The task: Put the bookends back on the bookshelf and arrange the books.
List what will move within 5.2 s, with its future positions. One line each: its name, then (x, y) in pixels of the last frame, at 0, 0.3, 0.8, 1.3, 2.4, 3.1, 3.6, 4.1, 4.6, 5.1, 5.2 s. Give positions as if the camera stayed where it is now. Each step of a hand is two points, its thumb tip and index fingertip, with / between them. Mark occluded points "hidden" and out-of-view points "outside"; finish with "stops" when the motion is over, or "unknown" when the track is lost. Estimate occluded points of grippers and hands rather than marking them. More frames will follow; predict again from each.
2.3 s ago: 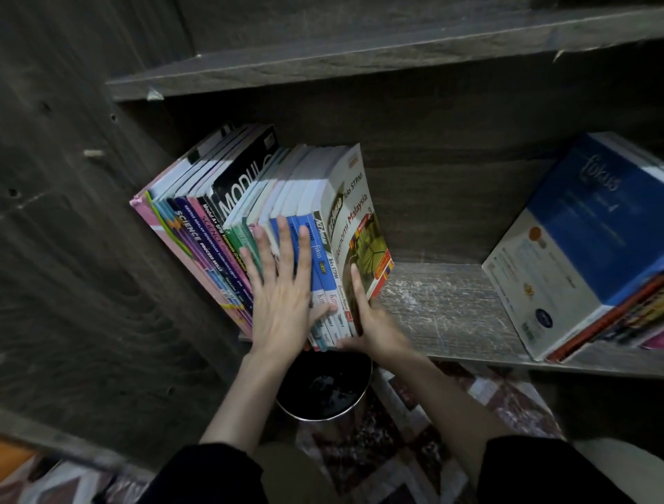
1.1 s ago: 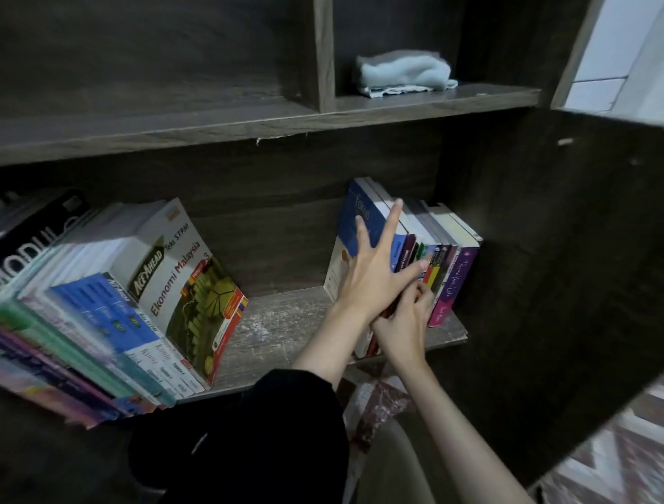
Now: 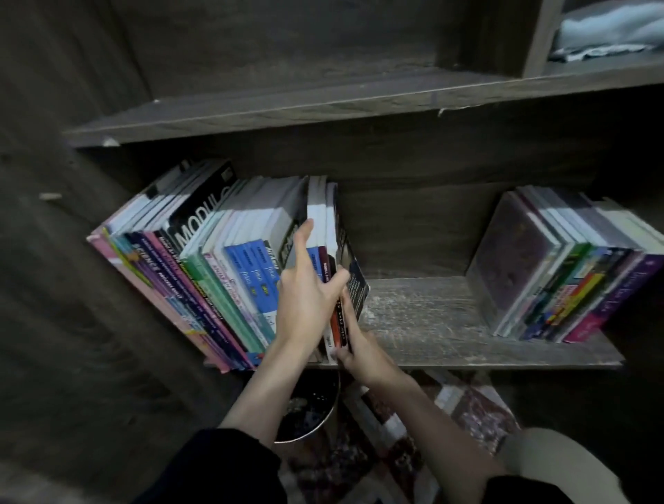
bunch of small colourful paperbacks: (539, 260) (539, 260) (539, 260) (539, 260) (529, 245) (499, 255) (509, 253) (530, 254) (516, 254) (506, 254) (507, 253)
left hand: (338, 267)/(307, 218) (322, 273)/(286, 223) (311, 333)/(260, 261) (309, 328)/(262, 263) (565, 263)/(550, 207) (555, 253)/(527, 225) (567, 255)/(549, 224) (591, 257)/(580, 222) (578, 256)/(566, 222) (562, 254)/(550, 220) (563, 253)/(552, 219)
right hand: (334, 348)/(346, 282) (323, 344)/(333, 278) (326, 357)/(334, 283) (323, 357)/(336, 284) (579, 294)/(600, 235) (578, 289)/(583, 238) (586, 289)/(630, 237) (570, 305)/(598, 260) (488, 327)/(555, 280) (492, 320)/(530, 266) (512, 309)/(531, 263)

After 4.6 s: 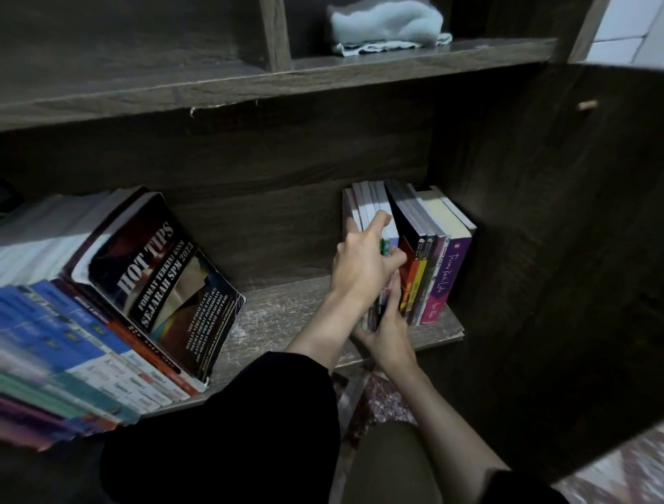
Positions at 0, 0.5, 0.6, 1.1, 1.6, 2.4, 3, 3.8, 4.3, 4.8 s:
bunch of small colourful paperbacks: (371, 247) (363, 248) (364, 247) (363, 247) (312, 260) (296, 265) stops
bunch of small books with red and purple covers: (432, 255) (432, 255) (432, 255) (432, 255) (432, 255) (425, 252) (419, 251) (416, 250) (411, 249) (403, 252)
left hand: (402, 248)/(391, 216) (389, 247)/(379, 215) (389, 247)/(379, 214) (387, 248)/(377, 213) (330, 254)/(320, 222) (309, 257)/(294, 226) stops
right hand: (349, 326)/(399, 269) (352, 317)/(381, 258) (367, 304)/(381, 255) (351, 325)/(375, 259) (323, 324)/(323, 257) (366, 265)/(396, 203) (401, 277)/(476, 274) (365, 277)/(453, 271) (368, 272)/(459, 271) (384, 265)/(395, 264)

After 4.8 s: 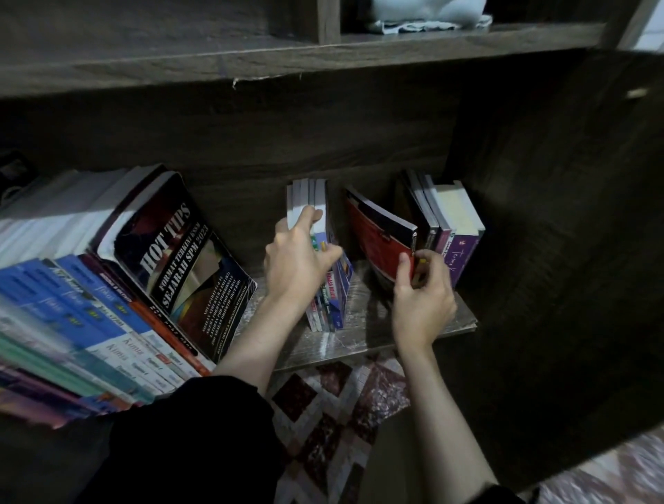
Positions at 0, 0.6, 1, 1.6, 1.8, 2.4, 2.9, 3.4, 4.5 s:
bunch of small colourful paperbacks: (317, 253) (319, 253) (317, 253) (258, 259) (223, 262) (221, 264) (205, 257) stops
bunch of small books with red and purple covers: (423, 241) (432, 246) (430, 246) (430, 246) (430, 246) (430, 246) (430, 246) (431, 247) (279, 266)
left hand: (332, 242)/(317, 210) (331, 242)/(318, 210) (332, 244)/(318, 211) (279, 259)/(266, 223) (234, 263)/(216, 229) (190, 281)/(217, 225) (335, 273)/(332, 216) (426, 262)/(424, 194) (255, 275)/(238, 222)
right hand: (406, 253)/(417, 252) (401, 269)/(406, 282) (333, 298)/(345, 258) (263, 334)/(290, 267) (228, 337)/(253, 273) (226, 340)/(250, 273) (378, 271)/(374, 238) (431, 297)/(447, 241) (271, 318)/(306, 249)

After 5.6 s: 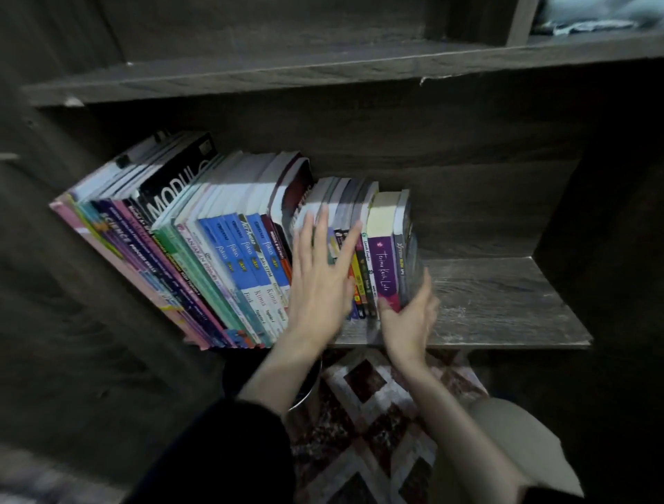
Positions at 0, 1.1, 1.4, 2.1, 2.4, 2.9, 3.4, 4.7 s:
blue metal bookend: hidden outside outside (409, 350) (503, 284) (474, 262) (492, 277) (437, 261)
right hand: (379, 300)/(425, 269) outside outside (423, 319)/(437, 321) (513, 234)/(516, 228) (482, 232)/(483, 230) (498, 254)/(527, 218) (442, 283)/(449, 224)

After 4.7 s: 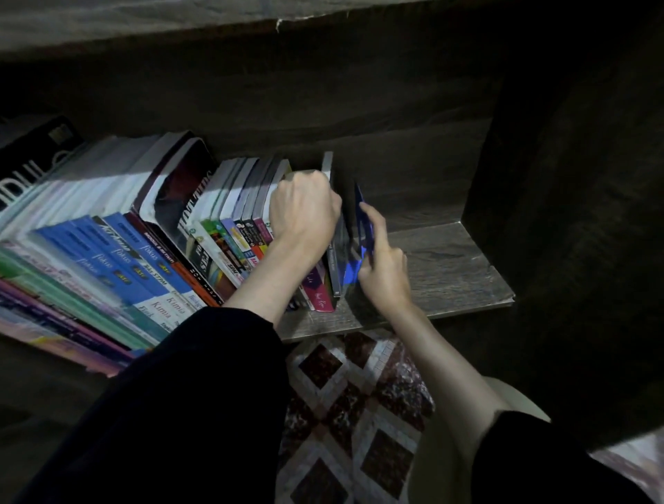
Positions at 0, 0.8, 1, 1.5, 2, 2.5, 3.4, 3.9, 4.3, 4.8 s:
left hand: (326, 180)/(310, 193) (304, 276)/(249, 221) (314, 295)/(246, 240) (311, 284)/(248, 241) (180, 352)/(77, 339) (179, 355)/(65, 330) (183, 349)/(60, 333) (247, 346)/(206, 333) (242, 317)/(234, 305) (256, 306)/(272, 311)
right hand: (368, 262)/(365, 199) (334, 309)/(343, 272) (313, 303)/(333, 243) (315, 293)/(335, 233) (219, 347)/(243, 287) (208, 343)/(247, 294) (221, 339)/(235, 297) (268, 318)/(273, 318) (325, 305)/(334, 289) (321, 297)/(325, 278)

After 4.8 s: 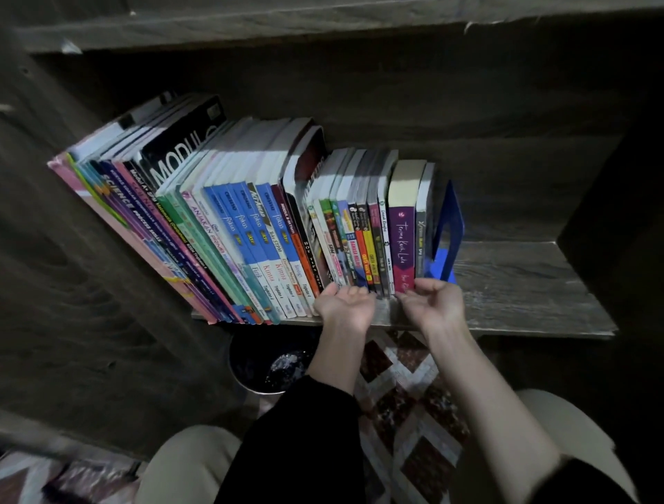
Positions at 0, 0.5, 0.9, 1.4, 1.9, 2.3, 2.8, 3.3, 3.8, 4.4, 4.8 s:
blue metal bookend: (446, 239) (446, 239) (443, 239) (446, 239) (438, 253) stops
left hand: (345, 287)/(353, 296) (357, 276)/(367, 291) (353, 279)/(371, 296) (395, 267)/(407, 258) (359, 230)/(376, 213) (237, 269)/(236, 249) (202, 315)/(206, 293) (183, 304)/(196, 283) (239, 304)/(256, 306) (245, 292)/(271, 289) (337, 289)/(332, 275)
right hand: (411, 290)/(410, 274) (432, 302)/(439, 292) (446, 231)/(431, 241) (474, 238)/(472, 234) (394, 225)/(387, 184) (365, 225)/(360, 183) (224, 340)/(225, 309) (228, 311)/(231, 309) (289, 327)/(289, 309) (301, 334)/(290, 305) (341, 314)/(329, 301)

